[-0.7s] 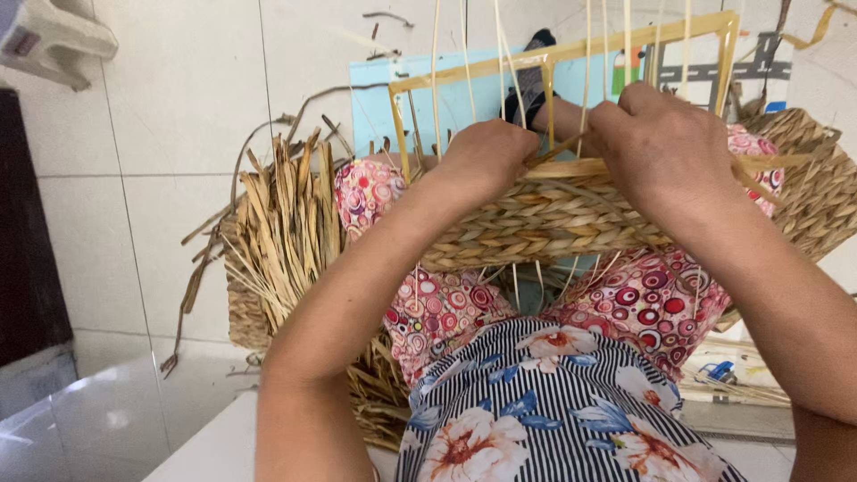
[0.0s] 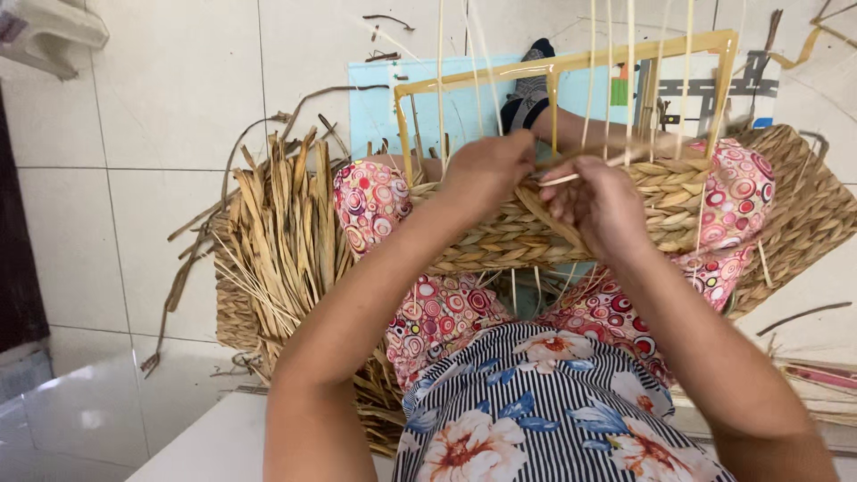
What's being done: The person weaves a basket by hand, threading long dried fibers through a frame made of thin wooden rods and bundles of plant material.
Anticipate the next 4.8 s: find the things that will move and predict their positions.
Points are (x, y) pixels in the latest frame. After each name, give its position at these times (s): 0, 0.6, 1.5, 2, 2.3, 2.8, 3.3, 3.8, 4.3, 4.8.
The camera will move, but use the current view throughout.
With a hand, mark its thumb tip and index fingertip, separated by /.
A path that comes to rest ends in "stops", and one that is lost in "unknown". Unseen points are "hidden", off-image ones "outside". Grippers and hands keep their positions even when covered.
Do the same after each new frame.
wide tan dried fiber strand: (552, 218) (562, 204) (642, 107) (648, 37) (657, 29) (632, 35) (630, 41) (610, 44) (595, 127) (736, 180)
thin brown dried fiber strand: (749, 203) (738, 205) (616, 222) (569, 229) (630, 248) (590, 254) (582, 238) (581, 245) stops
left hand: (530, 164)/(526, 150) (531, 165)/(524, 160) (543, 168)/(540, 160) (530, 151)/(521, 141) (534, 157)/(538, 152) (541, 159)/(539, 156) (536, 162)/(533, 150) (541, 167)/(539, 158) (547, 170)/(550, 159) (557, 147)/(562, 139)
right hand: (573, 160)/(551, 180) (583, 176)/(591, 173) (574, 189)/(578, 185) (541, 115)/(551, 107) (559, 112)/(568, 108) (570, 185)/(570, 168) (567, 163)/(569, 138) (606, 144)/(635, 95) (654, 170)/(670, 121) outside

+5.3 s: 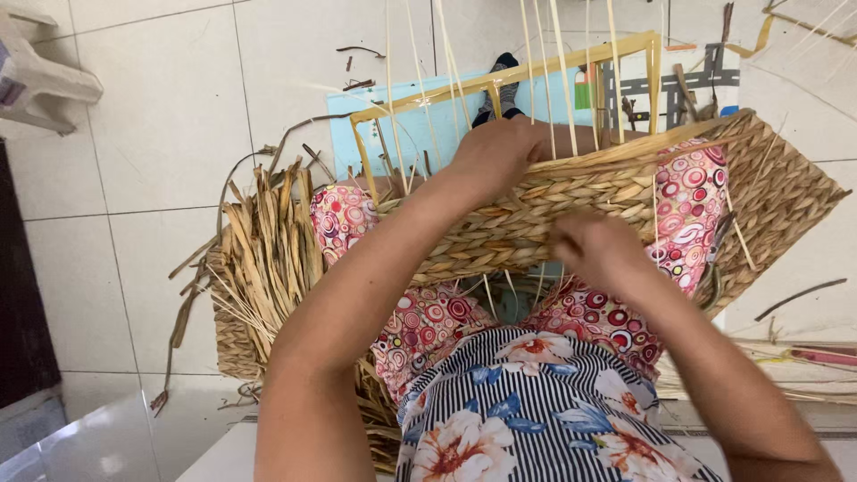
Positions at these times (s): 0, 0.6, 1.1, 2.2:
wide tan dried fiber strand: (636, 150) (572, 168) (583, 236) (554, 197)
thin brown dried fiber strand: (560, 241) (641, 87) (655, 147) (591, 167)
left hand: (525, 156)/(533, 151) (522, 174)/(522, 164) (528, 180)/(529, 169) (515, 174)/(531, 158)
right hand: (550, 251)/(558, 240) (585, 181)/(593, 143) (560, 164)/(545, 166) (571, 223)/(582, 203)

